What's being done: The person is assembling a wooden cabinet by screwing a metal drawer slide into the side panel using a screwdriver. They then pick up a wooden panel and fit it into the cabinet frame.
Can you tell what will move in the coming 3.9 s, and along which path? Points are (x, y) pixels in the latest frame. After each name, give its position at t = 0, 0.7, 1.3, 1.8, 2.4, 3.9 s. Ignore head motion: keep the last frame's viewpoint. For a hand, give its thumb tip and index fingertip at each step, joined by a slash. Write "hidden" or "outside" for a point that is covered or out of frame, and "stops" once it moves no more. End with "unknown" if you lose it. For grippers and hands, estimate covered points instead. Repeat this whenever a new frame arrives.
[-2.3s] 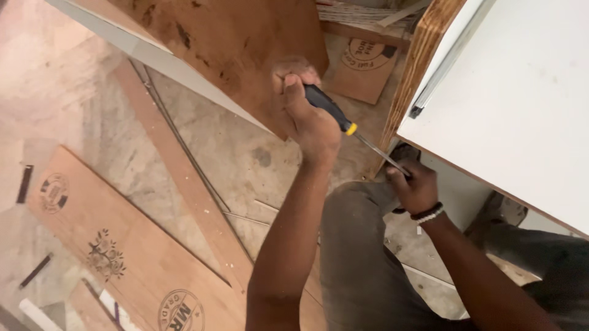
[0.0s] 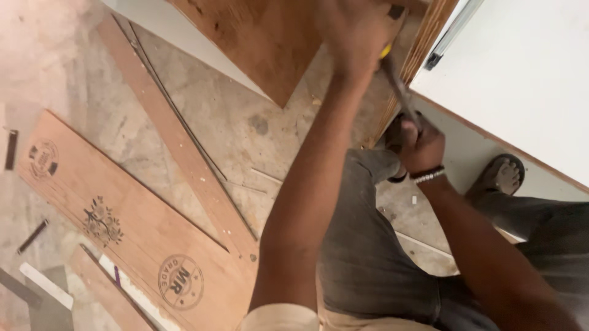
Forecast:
metal file with black and yellow handle: (391, 74) (405, 137) (402, 132) (401, 133) (404, 135) (403, 142)
right hand: (408, 126)/(411, 132) (446, 180)/(454, 200) (448, 179)/(459, 200) (450, 179)/(460, 201) (451, 180)/(458, 198) (449, 183)/(456, 198)

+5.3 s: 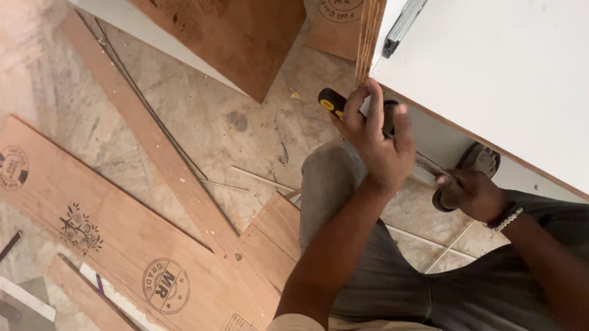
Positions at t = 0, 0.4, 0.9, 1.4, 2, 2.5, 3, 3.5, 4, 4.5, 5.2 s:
metal file with black and yellow handle: (391, 141) (372, 158) (365, 161) (359, 166) (360, 172) (361, 175) (361, 173) (388, 196) (582, 172) (577, 167) outside
left hand: (401, 105)/(373, 80) (455, 127)/(393, 97) (445, 122)/(361, 91) (465, 142)/(388, 106) (483, 157)/(422, 123) (495, 172)/(444, 135) (527, 192)/(480, 147) (566, 257)/(564, 213) outside/(576, 147) outside outside
right hand: (438, 180)/(443, 192) (436, 194)/(441, 194) (428, 190)/(440, 201) (424, 194)/(426, 192) (435, 206)/(434, 201) (435, 207)/(433, 201) (443, 192)/(432, 191) (473, 230)/(469, 226) outside (567, 210)/(552, 213) (581, 211)/(567, 214)

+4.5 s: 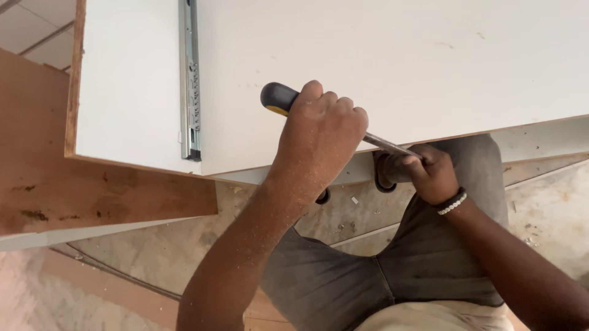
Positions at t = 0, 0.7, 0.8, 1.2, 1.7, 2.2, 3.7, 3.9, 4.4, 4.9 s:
metal file with black and yellow handle: (368, 138) (370, 116) (418, 78) (531, 12) outside outside (421, 60) (435, 94) (497, 235) outside
left hand: (336, 122)/(331, 131) (383, 121)/(367, 104) (415, 112)/(398, 84) (430, 122)/(428, 61) (415, 116)/(424, 73) (393, 99)/(365, 51) (331, 160)/(296, 98) (329, 193)/(301, 135) (317, 191)/(304, 157) outside
right hand: (403, 156)/(406, 159) (398, 161)/(401, 162) (445, 146)/(445, 142) (567, 69)/(573, 70) (458, 75)/(473, 45) (412, 94)/(426, 44) (471, 112)/(479, 101) (473, 145)/(479, 138) (468, 286)/(468, 289) outside

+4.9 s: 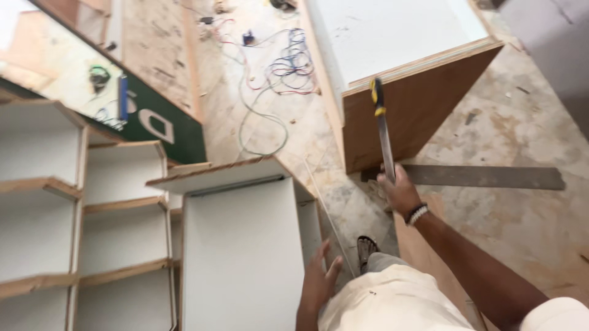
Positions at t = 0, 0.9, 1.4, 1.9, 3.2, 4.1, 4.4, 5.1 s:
metal file with black and yellow handle: (383, 131) (408, 32) (408, 32) (408, 32) (408, 32) hidden hidden hidden
left hand: (341, 263)/(327, 247) (412, 116)/(403, 107) (405, 135)/(387, 122) (372, 136)/(359, 133) (474, 196)/(451, 204) outside outside outside
right hand: (380, 176)/(382, 172) (416, 107)/(420, 97) (399, 122)/(398, 118) (425, 122)/(425, 120) (526, 155)/(521, 164) (557, 174)/(540, 171) (504, 263)/(489, 261) outside

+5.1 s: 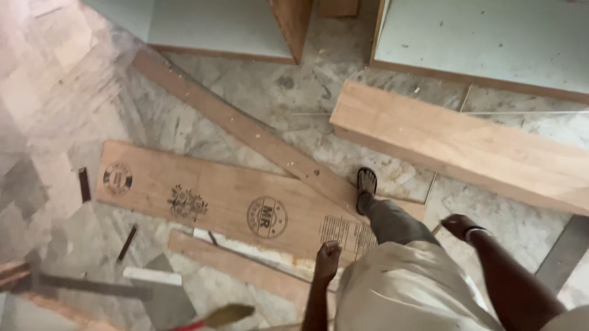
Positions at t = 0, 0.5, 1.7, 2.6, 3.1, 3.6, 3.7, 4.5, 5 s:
long narrow plywood drawer box: (469, 152) (469, 152) (469, 152) (377, 104) (385, 104) (369, 114) (367, 113) (389, 120) (400, 134)
left hand: (334, 241)/(334, 244) (290, 137)/(287, 142) (343, 51)/(342, 49) (363, 73)/(372, 65) (375, 73)/(378, 75) (385, 81)/(374, 85) (379, 80)/(368, 83) (371, 58)/(372, 56) (377, 70)/(368, 69)
right hand: (429, 220)/(434, 220) (393, 143)/(396, 144) (398, 140)/(393, 144) (378, 92)/(399, 113) (381, 88)/(405, 109) (373, 99)/(391, 123) (371, 99)/(388, 123) (358, 74)/(377, 103) (359, 71)/(377, 100)

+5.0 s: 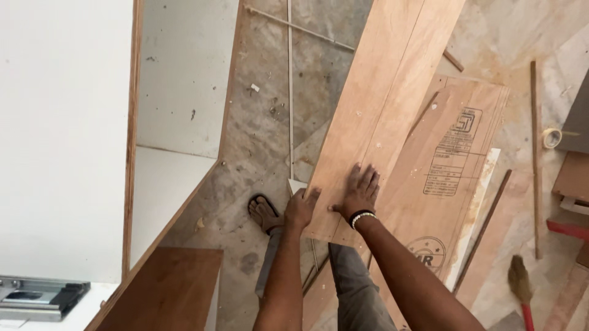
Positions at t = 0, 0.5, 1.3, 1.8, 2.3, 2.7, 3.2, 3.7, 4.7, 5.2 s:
long narrow plywood drawer box: (391, 97) (384, 73) (368, 45) (401, 107) (400, 127) (410, 128) (410, 110) (385, 103) (363, 113) (329, 126)
left hand: (319, 187)/(311, 191) (317, 195)/(303, 199) (316, 214)/(311, 219) (329, 223)/(316, 224) (335, 224)/(327, 223) (342, 218)/(335, 219) (333, 217)/(326, 219) (349, 233)/(333, 228) (329, 214)/(314, 211) (314, 210)/(304, 207)
right hand: (328, 208)/(361, 163) (328, 215)/(355, 167) (331, 218)/(353, 168) (344, 228)/(376, 187) (404, 208)/(396, 212) (407, 200)/(397, 205) (396, 200)/(387, 205) (391, 192)/(384, 199) (362, 206)/(365, 199) (357, 204)/(350, 197)

